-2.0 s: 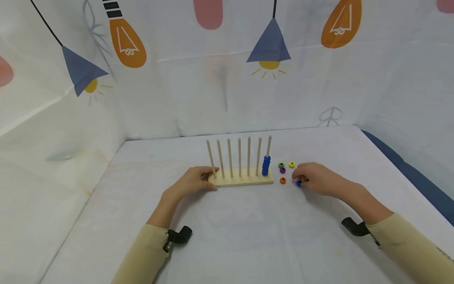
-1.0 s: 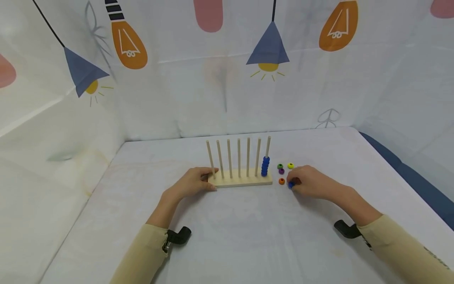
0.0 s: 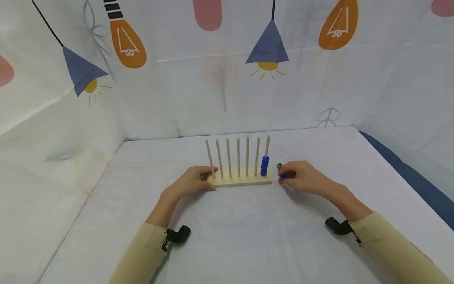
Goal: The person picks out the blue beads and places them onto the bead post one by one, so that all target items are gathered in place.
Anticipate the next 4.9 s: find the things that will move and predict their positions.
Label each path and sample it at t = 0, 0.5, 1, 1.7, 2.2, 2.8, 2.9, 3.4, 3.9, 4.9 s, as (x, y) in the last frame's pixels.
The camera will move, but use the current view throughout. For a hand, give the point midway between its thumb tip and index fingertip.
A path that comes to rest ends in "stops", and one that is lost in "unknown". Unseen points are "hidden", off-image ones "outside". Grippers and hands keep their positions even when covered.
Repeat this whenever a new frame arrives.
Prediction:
blue bead: (282, 177) (278, 169) (277, 162) (275, 150) (274, 141) (272, 135) (271, 135) (268, 138) (267, 141) (266, 149)
right hand: (283, 181) (280, 173) (279, 165) (277, 152) (275, 142) (272, 137) (271, 136) (269, 139) (269, 142) (268, 154)

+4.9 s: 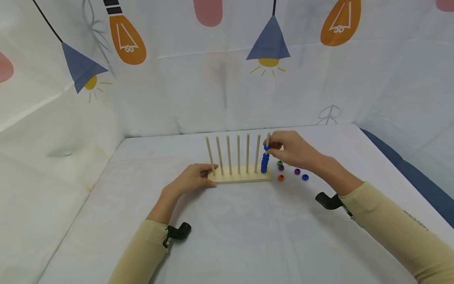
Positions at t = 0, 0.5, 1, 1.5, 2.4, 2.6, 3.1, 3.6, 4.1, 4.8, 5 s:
blue bead: (305, 177) (305, 177) (305, 177) (305, 177) (305, 177) (305, 177) (303, 178) (302, 178) (299, 178) (291, 173) (290, 172)
right hand: (268, 151) (268, 155) (273, 158) (285, 165) (306, 174) (307, 178) (304, 181) (303, 181) (300, 181) (293, 176) (291, 175)

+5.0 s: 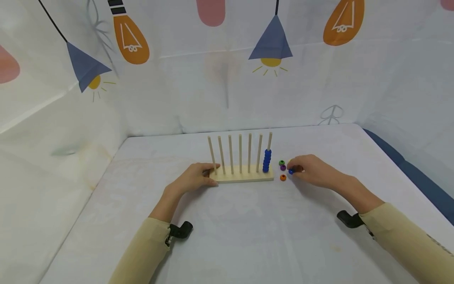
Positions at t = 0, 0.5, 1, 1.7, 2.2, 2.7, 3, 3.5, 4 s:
blue bead: (292, 171) (287, 167) (281, 159) (276, 147) (275, 139) (276, 133) (275, 130) (270, 132) (270, 136)
right hand: (293, 174) (288, 170) (284, 161) (277, 149) (276, 140) (276, 135) (276, 133) (271, 133) (271, 137)

